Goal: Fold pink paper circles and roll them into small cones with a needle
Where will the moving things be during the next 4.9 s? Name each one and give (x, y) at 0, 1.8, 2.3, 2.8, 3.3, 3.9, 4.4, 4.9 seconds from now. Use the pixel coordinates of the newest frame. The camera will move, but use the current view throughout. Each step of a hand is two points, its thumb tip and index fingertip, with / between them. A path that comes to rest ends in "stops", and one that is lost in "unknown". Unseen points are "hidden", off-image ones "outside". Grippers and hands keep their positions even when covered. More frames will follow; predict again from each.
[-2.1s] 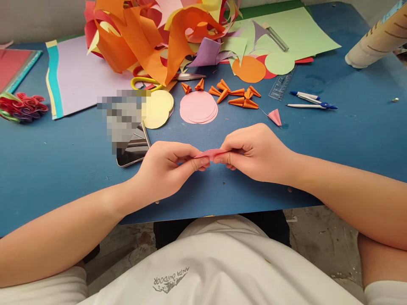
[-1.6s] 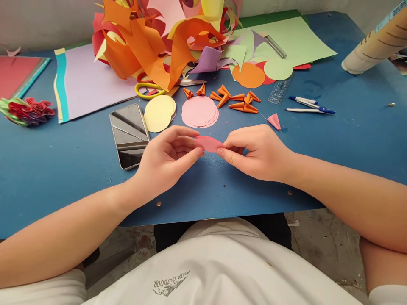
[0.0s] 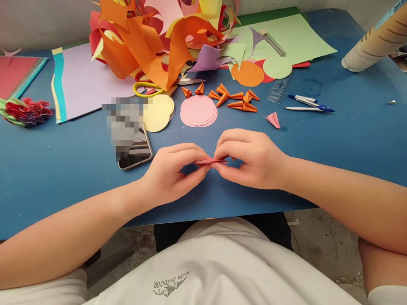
folded pink paper circle: (211, 162) (205, 156) (203, 154) (203, 155) (200, 153) (200, 152) (196, 145) (193, 145)
thin metal needle: (263, 116) hidden hidden hidden hidden hidden (268, 132) (202, 160)
left hand: (208, 166)/(214, 168) (209, 163)/(204, 169) (206, 161)/(193, 170) (204, 162)/(191, 170) (204, 160)/(191, 170) (204, 159)/(189, 169) (206, 153)/(200, 156) (212, 155)/(202, 152)
right hand: (216, 162)/(220, 166) (263, 115)/(267, 118) (266, 112)/(268, 114) (271, 108)/(264, 114) (267, 110)/(271, 113) (268, 111)/(271, 116) (251, 111)/(256, 111) (207, 138)/(212, 140)

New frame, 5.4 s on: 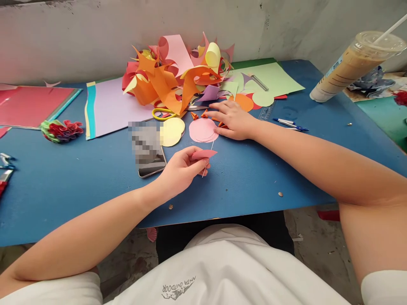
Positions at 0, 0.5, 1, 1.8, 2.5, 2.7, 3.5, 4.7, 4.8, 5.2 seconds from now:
folded pink paper circle: (203, 155) (204, 158) (204, 158) (204, 155) (207, 153) (208, 157) (208, 162) (208, 168) (209, 168) (207, 165)
thin metal needle: (209, 158) (209, 161) (210, 160) (210, 158) (223, 147) (217, 159) (224, 147) (233, 148) stops
bunch of small orange paper cones: (215, 118) hidden hidden (234, 116) (241, 115) stops
left hand: (213, 161)/(211, 158) (213, 163)/(214, 160) (213, 164)/(214, 161) (214, 161)/(211, 160) (218, 161)/(215, 163) (216, 163)/(214, 165) (220, 166)/(217, 172) (217, 174)/(216, 180) (215, 172)/(213, 178) (213, 168)/(208, 177)
right hand: (214, 130)/(205, 115) (209, 128)/(199, 118) (205, 131)/(195, 117) (231, 111)/(233, 118) (212, 161)/(217, 158) (216, 160)/(220, 156) (217, 170)/(214, 162) (217, 173)/(219, 173) (217, 169)/(221, 171) (215, 167)/(223, 169)

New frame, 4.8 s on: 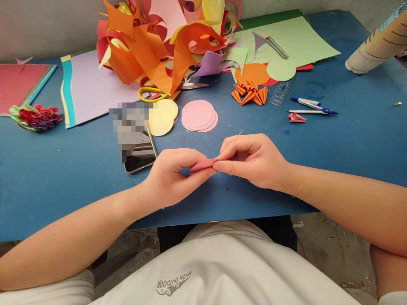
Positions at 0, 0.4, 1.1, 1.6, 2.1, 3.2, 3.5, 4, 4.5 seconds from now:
thin metal needle: (235, 140) (235, 137) (230, 137) (226, 132) (229, 132) (229, 135) (224, 136) stops
left hand: (213, 170)/(210, 178) (209, 164)/(203, 178) (211, 165)/(198, 181) (213, 165)/(211, 167) (210, 163)/(204, 173) (211, 166)/(202, 181) (211, 167)/(203, 180) (213, 167)/(206, 180) (214, 169)/(208, 179)
right hand: (214, 168)/(219, 171) (211, 167)/(222, 168) (211, 168)/(215, 167) (209, 163)/(212, 159) (208, 163)/(215, 161) (211, 168)/(210, 167) (210, 162)/(216, 168) (209, 167)/(218, 169) (210, 166)/(222, 167)

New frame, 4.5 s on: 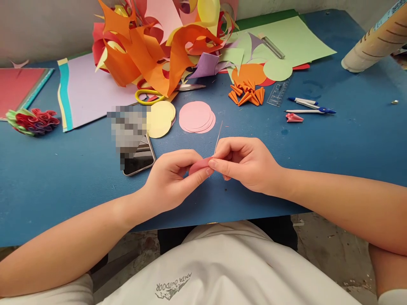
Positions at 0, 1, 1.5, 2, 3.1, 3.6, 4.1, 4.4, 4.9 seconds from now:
right hand: (207, 167)/(219, 168) (205, 175)/(219, 171) (207, 174)/(212, 171) (207, 167)/(212, 165) (203, 166)/(206, 164) (205, 164)/(210, 164) (205, 171)/(209, 167) (205, 172)/(209, 168) (206, 164)/(213, 166)

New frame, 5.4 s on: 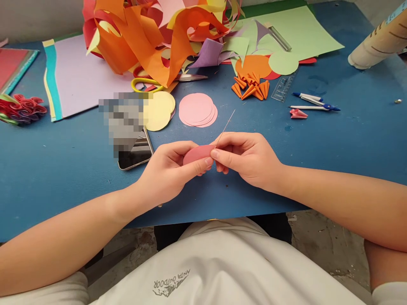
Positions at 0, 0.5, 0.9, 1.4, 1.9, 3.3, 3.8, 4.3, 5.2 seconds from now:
thin metal needle: (225, 128) (226, 127) (227, 128) (228, 126) (228, 127) (221, 127) (219, 127) (220, 130) (217, 132)
left hand: (215, 161)/(207, 168) (212, 162)/(204, 175) (210, 161)/(203, 174) (212, 166)/(204, 179) (208, 163)/(194, 179) (210, 161)/(198, 175) (210, 162)/(198, 177) (211, 164)/(197, 177) (213, 163)/(194, 178)
right hand: (208, 157)/(211, 157) (209, 161)/(211, 160) (209, 157)/(213, 159) (210, 164)/(217, 166) (209, 162)/(220, 163) (205, 159)/(209, 159) (206, 165)/(212, 161) (207, 161)/(211, 163) (209, 162)/(207, 162)

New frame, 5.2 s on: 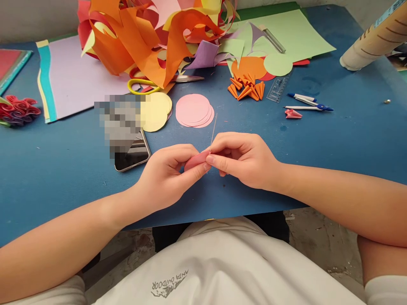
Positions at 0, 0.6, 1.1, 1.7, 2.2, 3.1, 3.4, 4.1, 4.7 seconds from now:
folded pink paper circle: (197, 160) (197, 162) (197, 163) (198, 158) (197, 160) (199, 157) (198, 161) (200, 158) (198, 150)
thin metal needle: (213, 132) (211, 136) (211, 137) (215, 132) (219, 133) (218, 132) (216, 136) (213, 150) (220, 137)
left hand: (210, 164)/(191, 179) (206, 166)/(191, 180) (206, 166)/(195, 179) (208, 163)/(197, 176) (205, 165)/(190, 176) (206, 163)/(192, 174) (205, 165)/(192, 177) (206, 164)/(198, 174) (209, 160)/(200, 164)
right hand: (205, 162)/(204, 162) (202, 170)/(213, 164) (205, 164)/(206, 166) (203, 161)/(208, 159) (203, 165)/(211, 164) (204, 158)/(204, 160) (202, 164)/(208, 164) (214, 141)/(218, 151) (216, 159)/(208, 163)

